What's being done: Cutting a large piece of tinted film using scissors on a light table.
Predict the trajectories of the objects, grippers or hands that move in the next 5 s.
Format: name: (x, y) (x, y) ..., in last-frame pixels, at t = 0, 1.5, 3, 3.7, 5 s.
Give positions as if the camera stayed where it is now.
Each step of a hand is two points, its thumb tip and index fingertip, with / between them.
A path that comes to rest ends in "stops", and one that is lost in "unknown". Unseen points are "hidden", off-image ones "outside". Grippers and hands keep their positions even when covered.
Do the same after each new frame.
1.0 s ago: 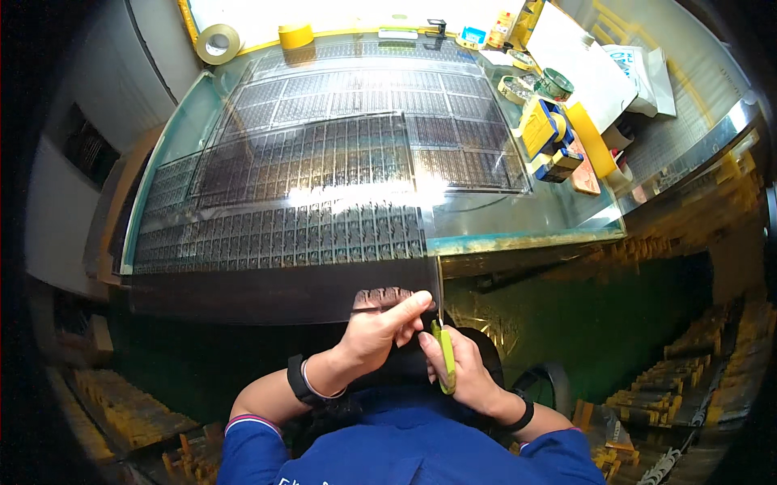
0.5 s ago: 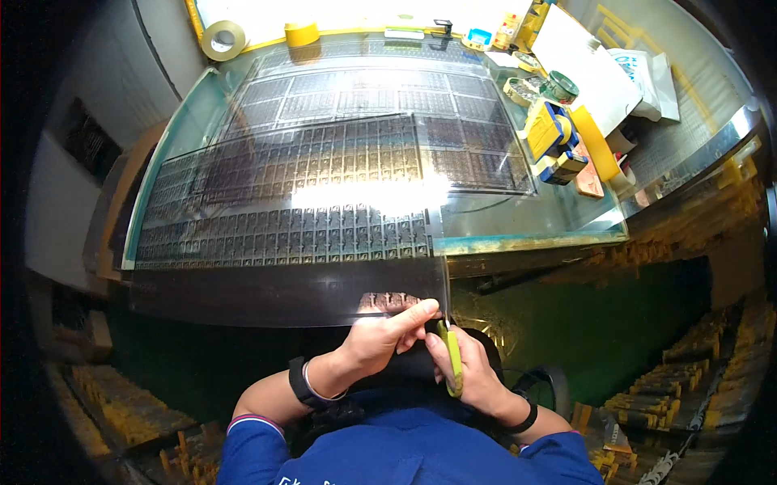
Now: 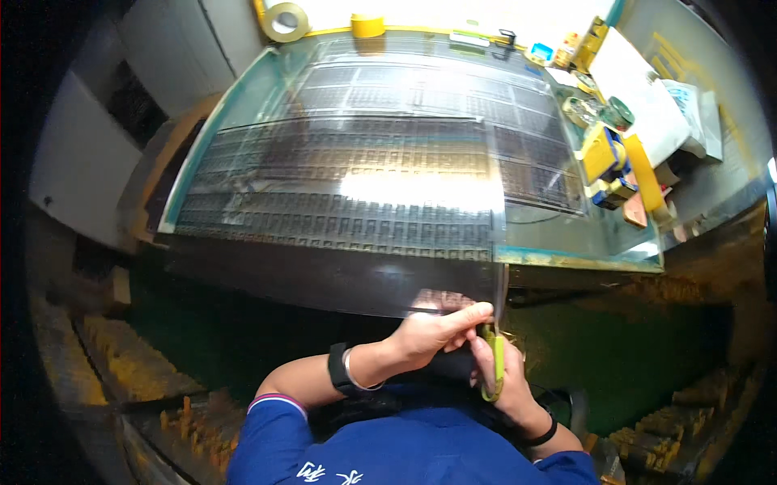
large tinted patterned film sheet: (352, 216) (342, 223) (354, 217) (368, 214) (377, 221)
green-handled scissors: (497, 339) (507, 334) (487, 332) (494, 331) (508, 315)
left hand: (485, 306)/(484, 320) (454, 327)/(457, 312) (464, 304)/(469, 308) (471, 317)/(472, 332) (482, 348)/(481, 360)
right hand: (475, 341)/(469, 345) (494, 333)/(491, 349) (466, 338)/(469, 354) (474, 335)/(475, 345) (486, 335)/(489, 331)

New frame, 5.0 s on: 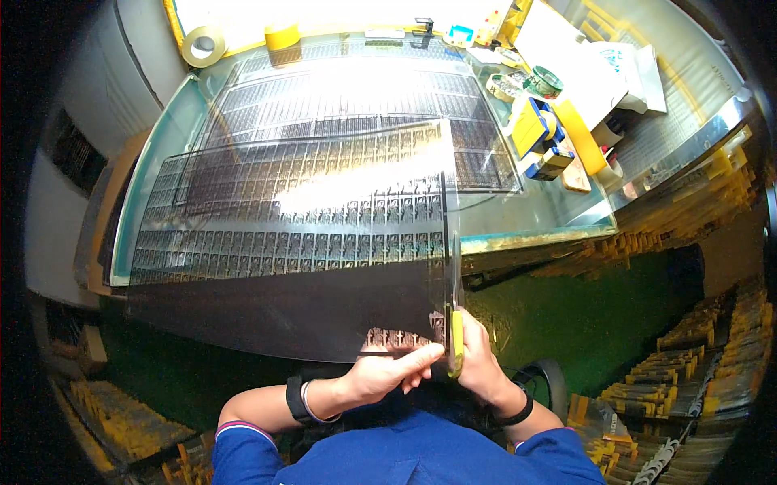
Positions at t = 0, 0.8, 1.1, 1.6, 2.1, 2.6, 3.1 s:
large tinted patterned film sheet: (303, 238) (317, 242) (323, 244) (327, 247) (337, 246) (345, 244) (352, 238)
green-handled scissors: (456, 309) (466, 299) (472, 290) (479, 281) (493, 269) (506, 258) (521, 243)
left hand: (434, 348)/(437, 359) (442, 361)/(435, 377) (446, 367)/(440, 381) (448, 378)/(435, 394) (448, 383)/(435, 401) (447, 392)/(439, 406) (450, 394)/(430, 411)
right hand: (437, 333)/(440, 329) (451, 316)/(451, 321) (458, 304)/(456, 309) (458, 305)/(457, 292) (471, 276)/(465, 276) (485, 269)/(479, 274) (493, 263)/(494, 252)

